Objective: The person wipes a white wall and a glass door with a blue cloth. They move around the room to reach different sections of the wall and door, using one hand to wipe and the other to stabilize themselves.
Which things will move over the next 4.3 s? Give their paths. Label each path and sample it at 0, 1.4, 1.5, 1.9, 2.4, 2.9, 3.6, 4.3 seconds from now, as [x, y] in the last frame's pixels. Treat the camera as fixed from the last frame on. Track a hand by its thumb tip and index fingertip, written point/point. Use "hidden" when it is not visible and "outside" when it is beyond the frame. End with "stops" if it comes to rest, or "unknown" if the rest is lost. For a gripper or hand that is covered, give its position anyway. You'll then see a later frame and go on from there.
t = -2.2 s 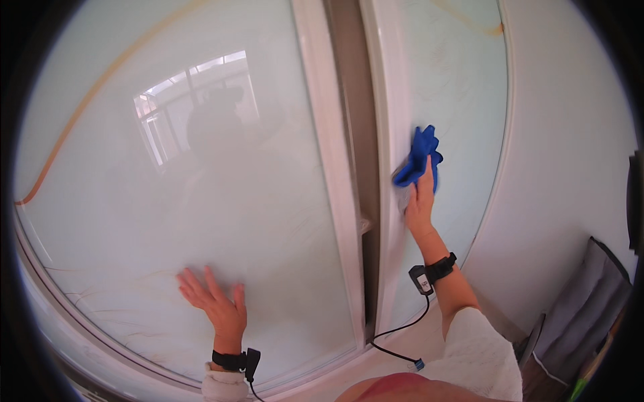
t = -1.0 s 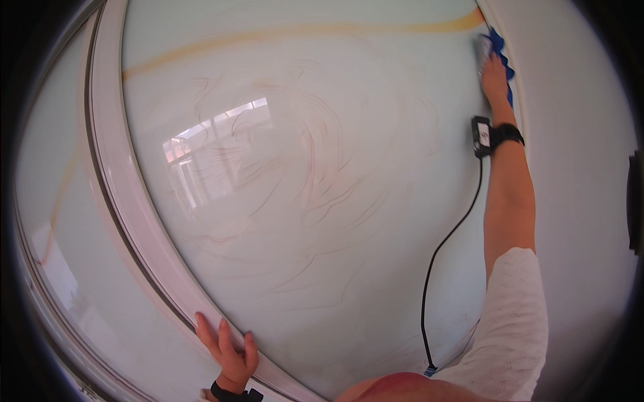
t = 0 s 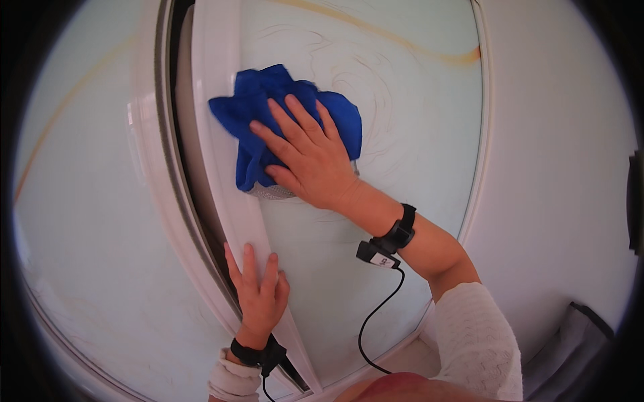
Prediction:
blue cleaning cloth: [285, 131] [380, 33] [266, 38] [200, 258] [452, 93] [429, 129] [261, 314] [433, 244]
left hand: [275, 275]/[273, 257] [191, 360]/[151, 350] [194, 365]/[153, 355] [186, 363]/[148, 352] [176, 368]/[135, 358] [180, 363]/[141, 352] [174, 369]/[139, 359] [162, 371]/[130, 363]
right hand: [272, 167]/[253, 126] [294, 25]/outside [177, 72]/[197, 2] [202, 301]/[155, 272] [442, 90]/[452, 76] [405, 130]/[422, 108] [264, 334]/[237, 323] [423, 244]/[434, 231]

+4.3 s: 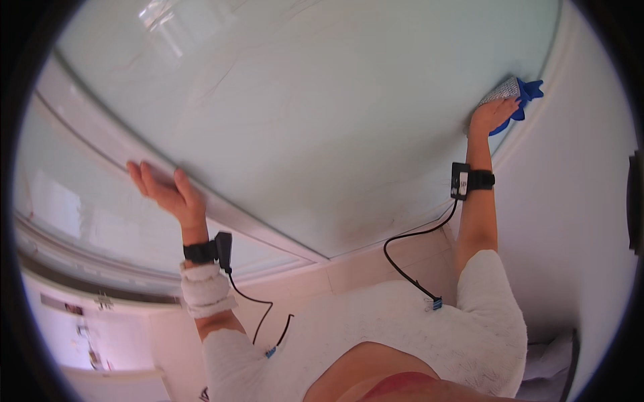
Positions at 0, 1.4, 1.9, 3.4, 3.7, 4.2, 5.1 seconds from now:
blue cleaning cloth: [510, 103] [503, 124] [425, 129] [423, 178] [315, 227] [363, 211] [483, 111]
left hand: [177, 167]/[141, 161] [155, 172]/[130, 162] [160, 164]/[132, 156] [152, 159]/[123, 154] [174, 150]/[140, 140] [165, 161]/[136, 151] [124, 187]/[102, 179]
right hand: [501, 95]/[514, 91] [487, 125]/[503, 120] [397, 141]/[411, 125] [409, 174]/[423, 173] [334, 209]/[340, 207] [354, 200]/[359, 198] [464, 103]/[484, 102]

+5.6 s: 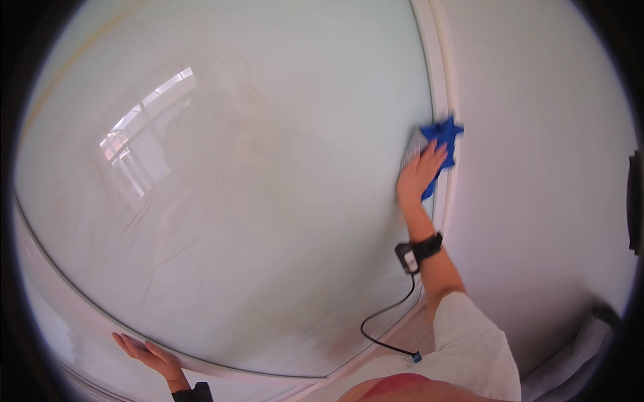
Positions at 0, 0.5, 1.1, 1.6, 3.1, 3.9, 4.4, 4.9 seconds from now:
blue cleaning cloth: [433, 153] outside outside hidden [384, 25] [141, 16] hidden [209, 283]
left hand: [143, 342]/[120, 334] [153, 342]/[128, 334] [176, 353]/[140, 344] [320, 296]/[301, 267] outside outside outside outside
right hand: [414, 150]/[434, 140] outside unknown

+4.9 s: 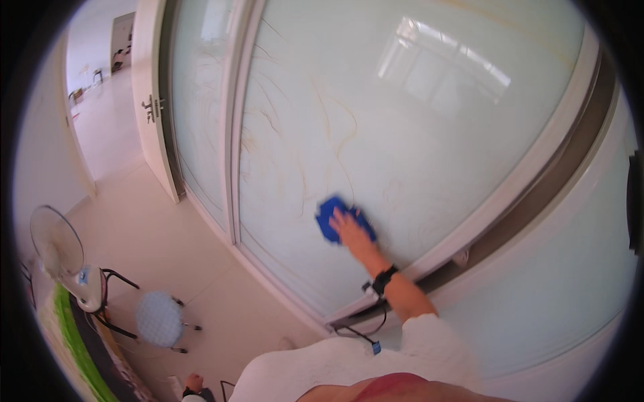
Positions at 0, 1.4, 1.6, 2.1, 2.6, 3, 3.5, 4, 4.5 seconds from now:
blue cleaning cloth: [343, 221] [312, 186] [321, 249] [307, 88] [287, 121] [275, 145] [290, 112] outside [266, 83]
left hand: [203, 378]/[202, 380] [211, 394]/[210, 394] outside [196, 338]/[194, 337] [194, 363]/[192, 365] [170, 335]/[169, 335] [178, 356]/[177, 356] [175, 336]/[175, 338] [186, 331]/[185, 332]
right hand: [346, 230]/[334, 216] [317, 198]/[305, 186] [325, 255]/[313, 249] [300, 108]/[291, 89] unknown

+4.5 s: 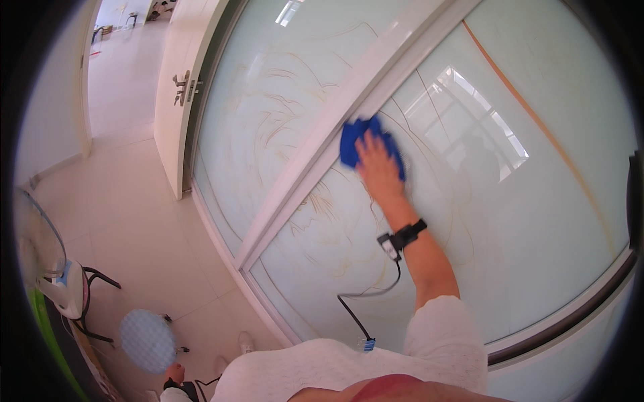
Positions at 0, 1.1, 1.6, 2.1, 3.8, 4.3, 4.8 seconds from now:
blue cleaning cloth: [370, 149] [512, 42] [618, 221] [576, 119] [505, 259] [388, 340] [391, 339]
left hand: [184, 371]/[182, 369] [175, 323]/[174, 323] [189, 298]/[187, 298] [181, 326]/[180, 326] [158, 386]/[154, 386] [197, 394]/[194, 393] [211, 389]/[208, 389]
right hand: [362, 159]/[364, 132] [500, 35]/[509, 22] [619, 199]/[629, 209] [560, 98]/[577, 97] [456, 260]/[470, 238] [391, 343]/[384, 334] unknown

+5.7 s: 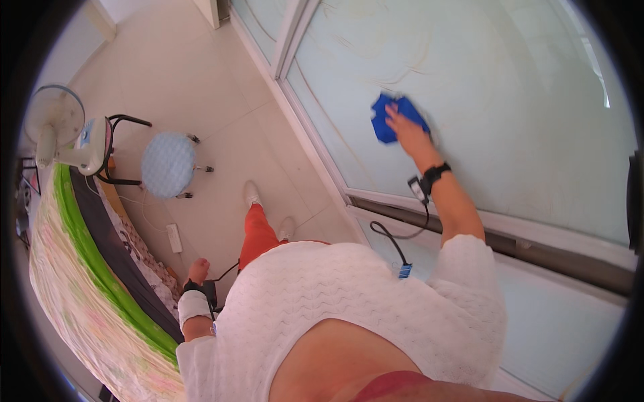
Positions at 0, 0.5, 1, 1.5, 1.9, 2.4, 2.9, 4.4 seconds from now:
blue cleaning cloth: [397, 119] [373, 57] [402, 188] [361, 93] [318, 41] [376, 162] [353, 132] hidden
left hand: [207, 262]/[206, 262] [187, 228]/[186, 224] [203, 270]/[201, 269] [196, 250]/[194, 250] [197, 243]/[195, 242] [191, 255]/[189, 252] [208, 274]/[206, 273] [173, 199]/[174, 200]
right hand: [396, 130]/[387, 118] [372, 70]/[362, 55] [401, 197]/[393, 189] [365, 107]/[354, 98] [323, 55]/[316, 49] [373, 169]/[368, 165] [354, 138]/[354, 137] unknown

